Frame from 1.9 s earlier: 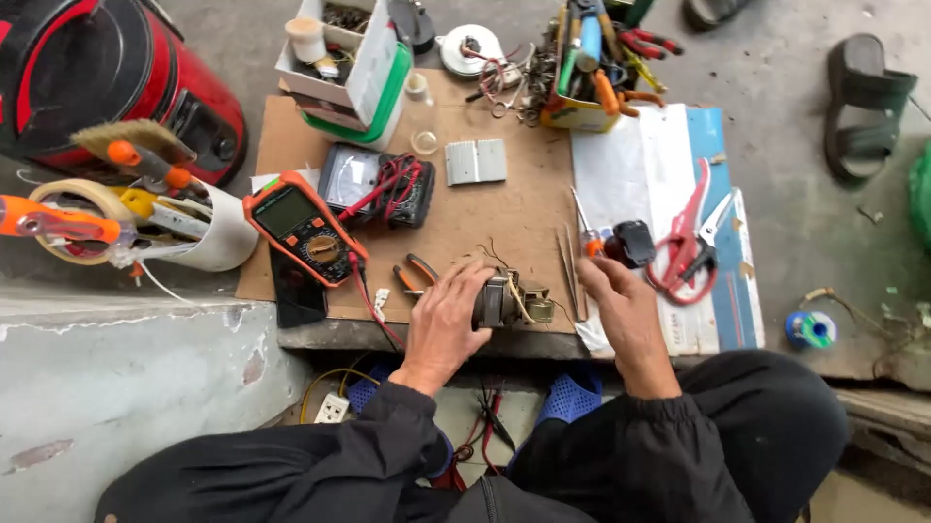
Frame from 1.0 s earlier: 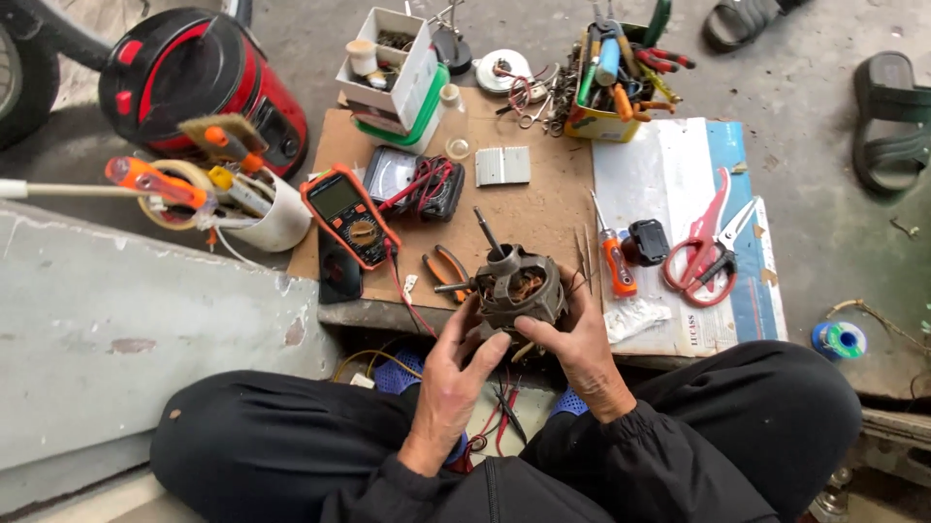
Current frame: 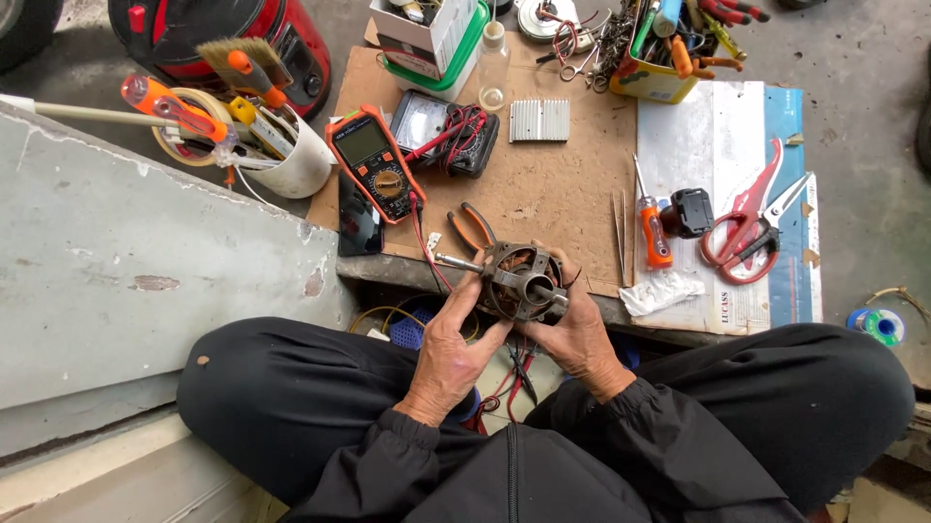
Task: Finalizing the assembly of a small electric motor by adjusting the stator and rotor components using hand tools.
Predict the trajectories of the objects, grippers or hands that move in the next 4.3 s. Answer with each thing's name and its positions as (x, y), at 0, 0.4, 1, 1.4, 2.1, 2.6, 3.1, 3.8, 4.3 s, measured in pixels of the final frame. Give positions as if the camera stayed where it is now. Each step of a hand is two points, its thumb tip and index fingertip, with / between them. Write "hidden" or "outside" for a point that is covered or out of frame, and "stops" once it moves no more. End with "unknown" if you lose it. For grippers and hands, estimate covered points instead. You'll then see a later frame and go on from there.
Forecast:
small electric motor: (522, 282) (517, 276) (509, 275) (519, 257) (558, 240) (553, 238) (536, 232) stops
left hand: (515, 323)/(495, 258) (503, 312)/(488, 253) (532, 312)/(488, 258) (541, 275)/(514, 255) (517, 196)/(545, 231) (510, 205)/(536, 237) (491, 220)/(525, 242) (491, 215)/(532, 239) (495, 225)/(537, 241)
right hand: (502, 319)/(541, 242) (488, 313)/(529, 237) (503, 311)/(531, 256) (510, 291)/(546, 237) (625, 245)/(597, 247) (612, 247)/(603, 245) (538, 282)/(547, 263) (533, 272)/(535, 267) (528, 264)/(528, 258)

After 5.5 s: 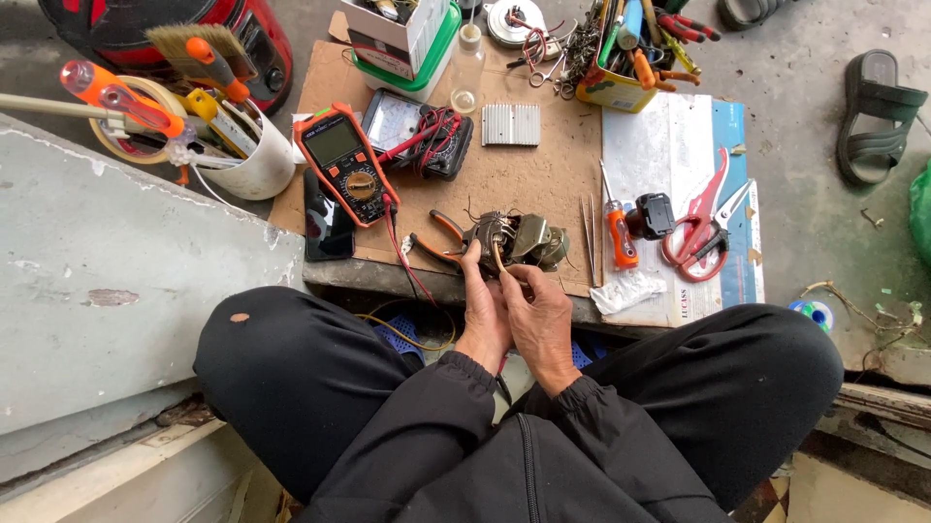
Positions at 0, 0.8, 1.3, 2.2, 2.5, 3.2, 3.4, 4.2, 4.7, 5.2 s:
small electric motor: (516, 241) (518, 240) (515, 242) (516, 242) (517, 244) (517, 245) (517, 247) (519, 255) (515, 262) (508, 267)
left hand: (470, 238)/(507, 252) (471, 240)/(506, 251) (467, 237)/(513, 257) (470, 239)/(507, 263) (470, 240)/(506, 272) (470, 249)/(509, 274) (470, 251)/(512, 274) (469, 245)/(508, 255) (469, 261)/(504, 258) (459, 267)/(499, 264)
right hand: (505, 276)/(504, 270) (506, 274)/(505, 271) (506, 275)/(505, 271) (502, 274)/(503, 273) (505, 276)/(504, 275) (508, 283)/(505, 279) (508, 286)/(504, 283) (499, 298)/(498, 285) (572, 278)/(566, 266) (515, 282)/(541, 249)

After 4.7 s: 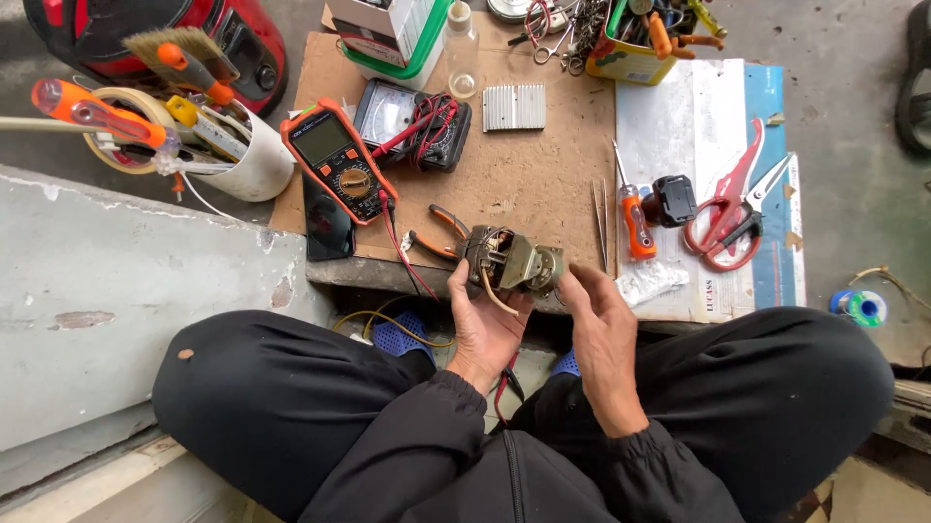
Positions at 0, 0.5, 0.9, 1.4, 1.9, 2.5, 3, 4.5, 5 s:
small electric motor: (512, 263) (505, 268) (504, 265) (500, 266) (509, 271) (513, 276) (506, 253) (528, 275) (537, 274)
left hand: (465, 262)/(504, 257) (455, 268)/(500, 263) (452, 266)/(493, 260) (451, 268)/(491, 260) (456, 262)/(499, 270) (460, 268)/(505, 272) (456, 242)/(503, 248) (485, 262)/(537, 272) (493, 264)/(534, 276)
right hand: (567, 282)/(566, 267) (508, 286)/(540, 249) (503, 285)/(537, 248) (502, 287)/(533, 250) (505, 284)/(543, 250) (508, 293)/(549, 255) (507, 265)/(561, 241) (574, 308)/(566, 296) (564, 305)/(572, 289)

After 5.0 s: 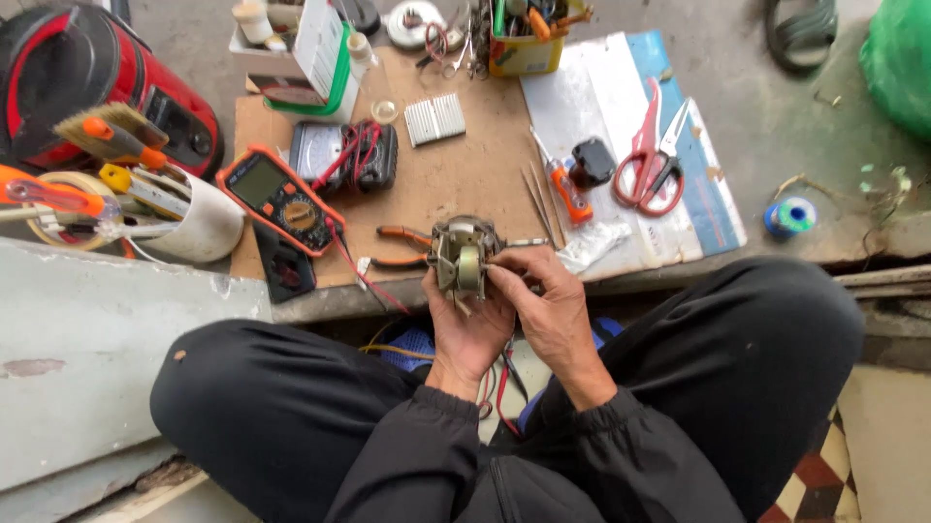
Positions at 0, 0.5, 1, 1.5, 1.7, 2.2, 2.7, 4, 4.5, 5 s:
small electric motor: (464, 256) (471, 254) (463, 212) (469, 194) (474, 201) (479, 198) (473, 200) (460, 205) (447, 212) (445, 216)
screwdriver with orange and clear handle: (563, 186) (563, 186) (563, 186) (563, 186) (563, 186) (563, 186) (560, 189) (530, 226) (508, 209) (495, 216)
left hand: (428, 261)/(469, 262) (432, 252)/(473, 242) (447, 191)/(444, 206) (490, 175)/(457, 199) (477, 185)/(447, 207) (474, 239)/(468, 229) (468, 236)/(464, 231) (476, 208)/(418, 184) (462, 217)/(414, 195) (455, 219)/(410, 196)
right hand: (488, 273)/(491, 257) (509, 271)/(501, 262) (532, 260)/(539, 251) (543, 267)/(553, 254) (541, 269)/(549, 257) (543, 255)/(546, 245) (560, 216)/(575, 205) (524, 242)/(536, 233) (502, 227)/(509, 203) (488, 231)/(499, 209)

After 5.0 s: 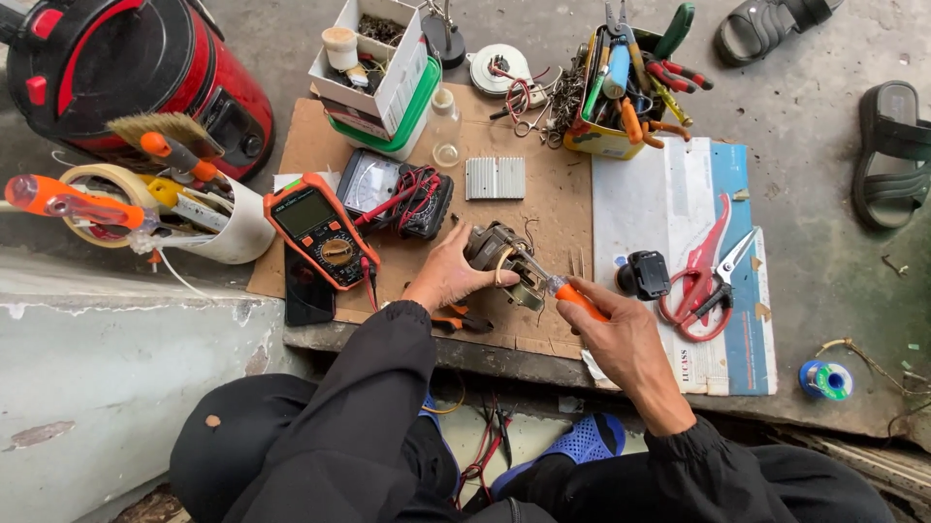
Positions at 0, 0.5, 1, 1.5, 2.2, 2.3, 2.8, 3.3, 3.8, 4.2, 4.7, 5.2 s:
small electric motor: (503, 261) (504, 261) (503, 261) (504, 261) (500, 257) (504, 258) (515, 263) (529, 265) (526, 264) (525, 263) (516, 263) (516, 263)
screwdriver with orange and clear handle: (566, 292) (562, 291) (561, 289) (559, 290) (560, 274) (563, 275) (581, 293) (568, 281) (561, 273) (556, 266) (555, 265) (549, 269)
left hand: (518, 274)/(469, 225) (516, 273)/(468, 224) (515, 275)/(468, 225) (515, 273)/(469, 224) (518, 273)/(472, 224) (516, 271)/(470, 224) (528, 280)/(483, 215) (526, 284)/(495, 219) (523, 285)/(494, 219) (526, 285)/(499, 221) (534, 337)/(533, 322) (594, 349)/(570, 344)
right hand: (555, 308)/(569, 281) (551, 306)/(565, 281) (552, 305)/(565, 281) (551, 306)/(562, 279) (568, 287)/(571, 262) (571, 281)/(571, 256) (573, 307)/(598, 292) (564, 286)/(567, 290) (557, 280)/(572, 282) (555, 276)/(568, 281) (557, 271)/(560, 279) (552, 274)/(557, 280)

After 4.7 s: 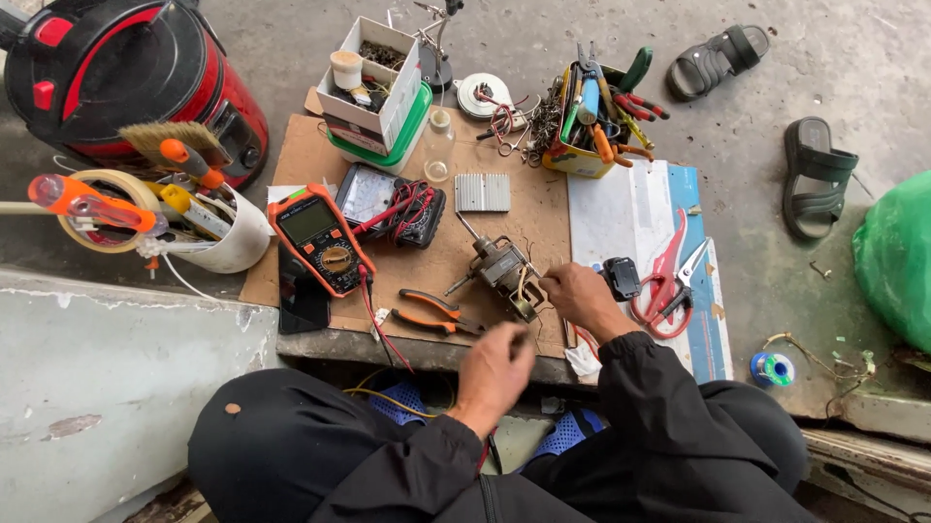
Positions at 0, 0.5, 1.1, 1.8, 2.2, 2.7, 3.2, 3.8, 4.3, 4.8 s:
screwdriver with orange and clear handle: (540, 278) (534, 282) (544, 283) (544, 275) (537, 275) (532, 272) (534, 279) (573, 278) stops
long screwdriver with orange and black handle: (192, 164) (192, 164) (192, 164) (192, 164) (178, 166) (177, 159) (133, 109) (585, 342) (585, 377) (593, 355)
left hand: (528, 345)/(526, 331) (583, 354)/(557, 351) (505, 307)/(496, 292) (278, 272)/(239, 253) (219, 190)/(142, 152) (174, 154)/(149, 140) (146, 98)/(127, 104) (595, 419)/(611, 381) (483, 310)/(468, 276) (484, 287)/(473, 248)
right hand: (542, 283)/(544, 291) (537, 286)/(541, 292) (548, 291)/(560, 291) (544, 283)/(564, 291) (541, 286)/(557, 289) (537, 278)/(550, 277) (535, 286)/(552, 282) (583, 320)/(553, 311) (570, 385)/(576, 372) (588, 363)/(589, 345)

